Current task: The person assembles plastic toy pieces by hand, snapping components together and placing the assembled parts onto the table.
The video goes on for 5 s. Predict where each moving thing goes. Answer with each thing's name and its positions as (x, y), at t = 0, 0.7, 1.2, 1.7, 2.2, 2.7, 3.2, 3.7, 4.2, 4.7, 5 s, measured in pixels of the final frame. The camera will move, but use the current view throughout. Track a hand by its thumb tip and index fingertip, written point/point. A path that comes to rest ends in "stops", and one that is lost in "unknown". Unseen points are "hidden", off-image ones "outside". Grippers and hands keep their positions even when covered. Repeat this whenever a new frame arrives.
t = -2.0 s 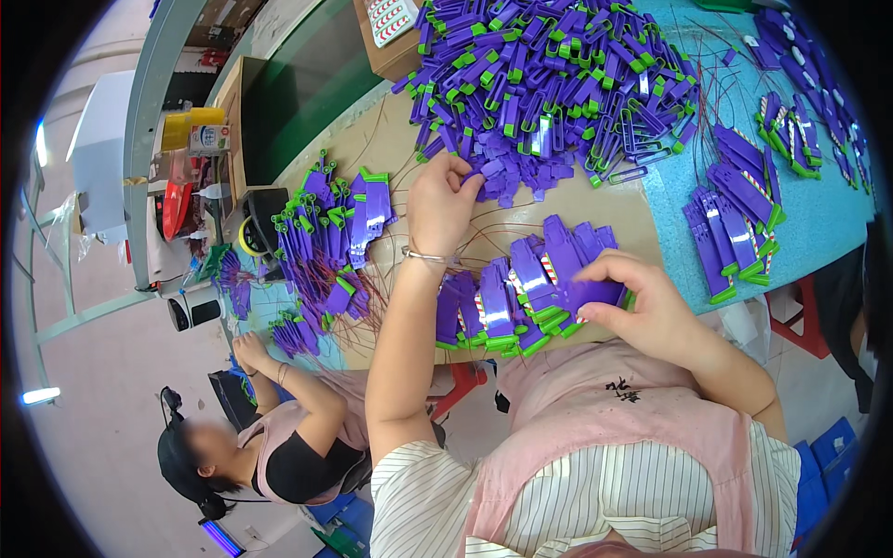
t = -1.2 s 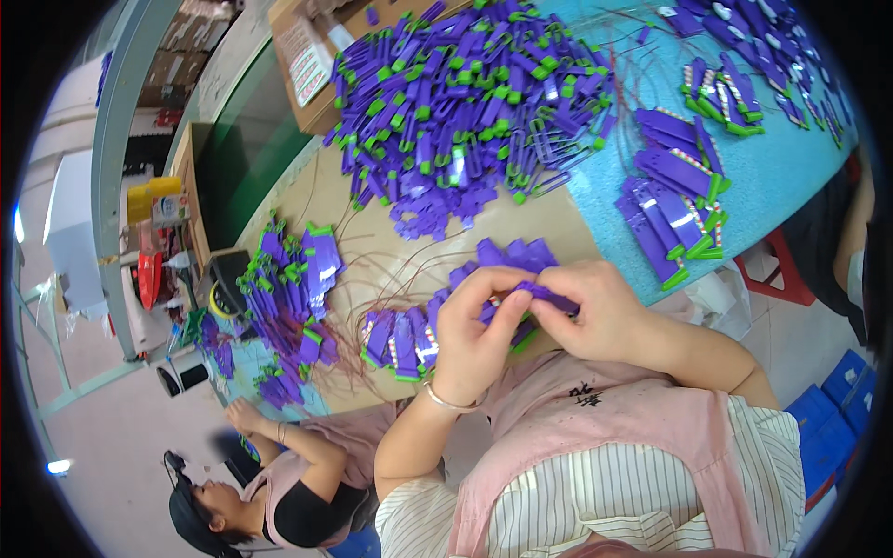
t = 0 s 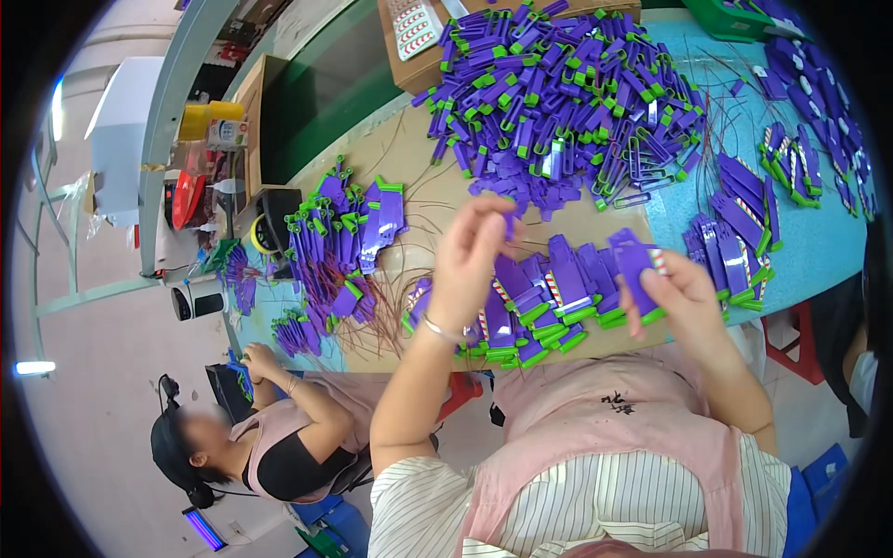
purple toy knife casing with green end: (636, 272) (594, 301) (589, 293) (600, 282) (612, 302) (499, 303) (501, 282) stops
purple toy knife casing with green end: hidden hidden hidden (739, 220) (739, 220) (734, 213) (708, 258) (639, 266) (611, 292) (620, 309) (605, 282)
narrow purple slider with green tip: (508, 223) (562, 299) hidden hidden hidden hidden hidden hidden hidden hidden hidden
narrow purple slider with green tip: hidden hidden hidden hidden hidden hidden (635, 198) (611, 242) hidden hidden hidden
left hand: (504, 220)/(508, 208) (589, 297)/(576, 293) (500, 210)/(506, 199) (572, 281)/(564, 270) (594, 292)/(593, 286) (486, 257)/(484, 252) (628, 214)/(629, 197) (608, 261)/(603, 214) (587, 265)/(586, 279) (507, 205)/(490, 198) (490, 203)/(479, 194)
right hand: (643, 273)/(628, 282) (585, 323)/(579, 245) (591, 320)/(580, 285) (587, 300)/(583, 303) (599, 307)/(610, 311) (738, 221)/(747, 200) (709, 256)/(696, 243) (642, 265)/(625, 282) (597, 304)/(591, 234) (599, 322)/(603, 305) (582, 299)/(576, 289)

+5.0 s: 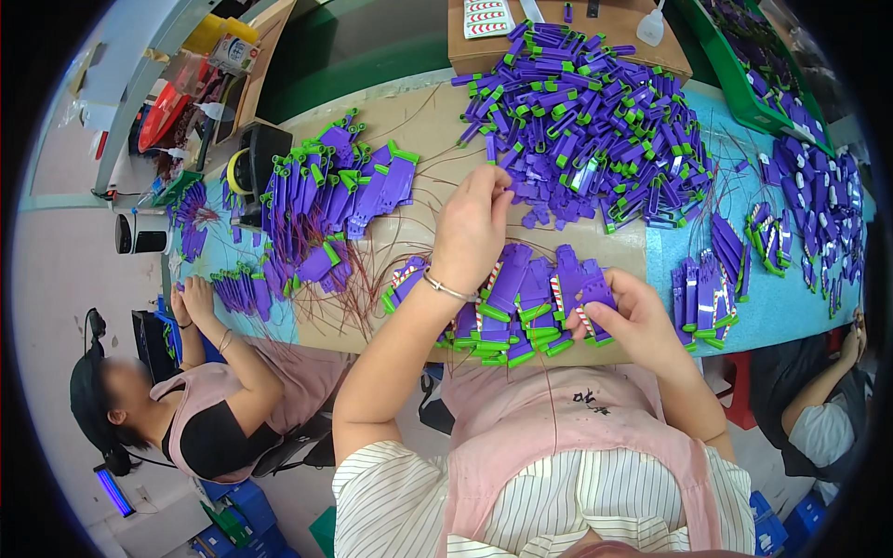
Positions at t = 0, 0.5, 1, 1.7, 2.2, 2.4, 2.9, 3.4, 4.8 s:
purple toy knife casing with green end: (596, 299) (583, 282) (581, 301) (506, 276) stops
purple toy knife casing with green end: hidden hidden hidden hidden (736, 286) (695, 287) (639, 292) (622, 293) (612, 313)
narrow purple slider with green tip: hidden hidden hidden hidden hidden hidden (503, 156) (591, 264) hidden
left hand: (509, 199)/(503, 187) (562, 291)/(578, 254) (571, 291)/(565, 280) (457, 232)/(456, 222) (427, 156)/(412, 151) (469, 156)/(460, 153) (499, 156)/(497, 148) (586, 290)/(601, 252) (580, 310)/(575, 297)
right hand: (584, 308)/(579, 298) (566, 291)/(559, 286) (565, 305)/(572, 302) (740, 285)/(754, 272) (727, 290)/(729, 265) (683, 290)/(678, 267) (633, 294)/(618, 302) (608, 296)/(598, 310) (582, 321)/(576, 323)

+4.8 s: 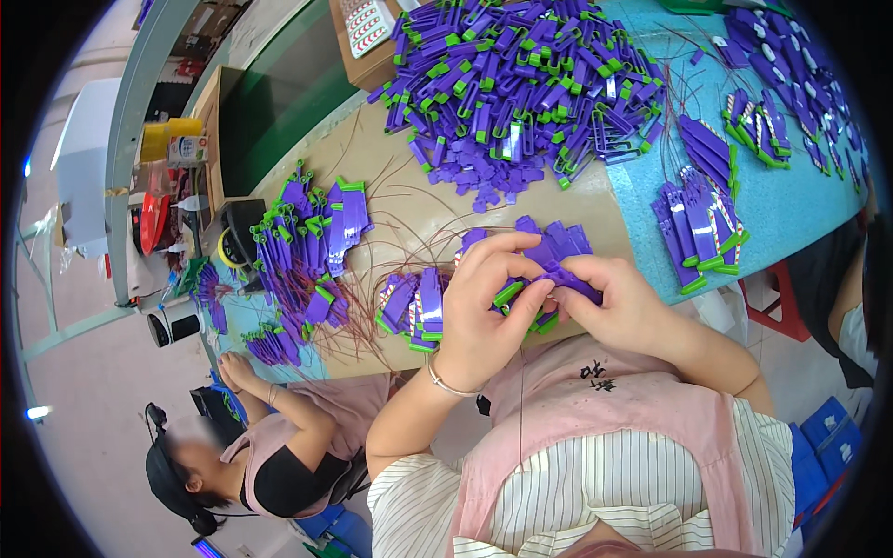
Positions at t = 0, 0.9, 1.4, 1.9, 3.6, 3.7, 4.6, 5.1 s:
purple toy knife casing with green end: (572, 282) (445, 299) (446, 293) (447, 285) (447, 285) (447, 285) hidden hidden
purple toy knife casing with green end: hidden (700, 144) (702, 143) (605, 240) (593, 272) (593, 274) hidden hidden
left hand: (544, 285)/(534, 274) (424, 257)/(429, 260) (576, 151)/(564, 135) (556, 222)/(554, 182) (569, 273)/(573, 248) (572, 275)/(574, 248) (527, 209)/(524, 196) (559, 182)/(554, 172)
right hand: (556, 293)/(552, 296) (701, 145)/(697, 132) (709, 138)/(713, 132) (613, 227)/(593, 247) (576, 283)/(572, 286) (577, 283)/(574, 285) (698, 247)/(706, 197) (657, 251)/(646, 250)

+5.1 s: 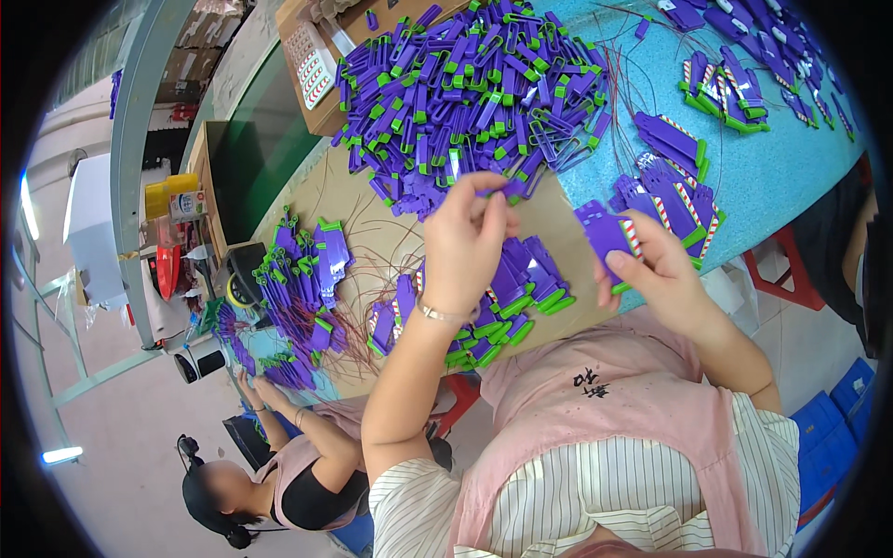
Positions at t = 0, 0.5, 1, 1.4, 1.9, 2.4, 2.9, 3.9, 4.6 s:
purple toy knife casing with green end: (611, 243) (572, 258) (541, 283) (558, 290) (550, 280) (586, 278) hidden hidden hidden
purple toy knife casing with green end: hidden hidden hidden hidden hidden hidden (637, 215) (580, 277) (556, 267)
narrow purple slider with green tip: (505, 191) (535, 241) hidden hidden hidden hidden hidden hidden hidden
left hand: (505, 197)/(501, 187) (525, 263)/(524, 217) (498, 258)/(508, 279) (443, 227)/(447, 213) (523, 292)/(525, 263) (566, 276)/(552, 272) (527, 170)/(516, 157) (552, 292)/(547, 268) (410, 195)/(439, 280)
right hand: (611, 253)/(600, 253) (570, 252)/(562, 275) (541, 303)/(510, 236) (551, 304)/(547, 284) (538, 292)/(529, 287) (568, 294)/(581, 289) (641, 238)/(643, 194) (571, 303)/(570, 294) (571, 286)/(557, 266)

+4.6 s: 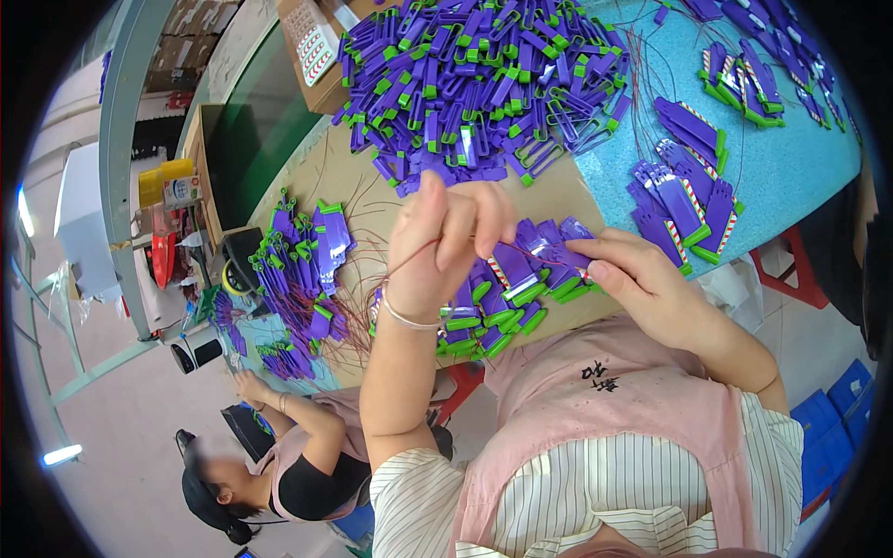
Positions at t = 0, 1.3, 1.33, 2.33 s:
purple toy knife casing with green end: (575, 254) (593, 270) (593, 270) hidden
left hand: (426, 171)/(454, 265) (563, 278)/(578, 257) (563, 277)/(575, 253) (542, 175)/(540, 169)
right hand: (590, 275)/(575, 253) (579, 284)/(575, 276) (579, 284)/(577, 275) (671, 222)/(672, 166)

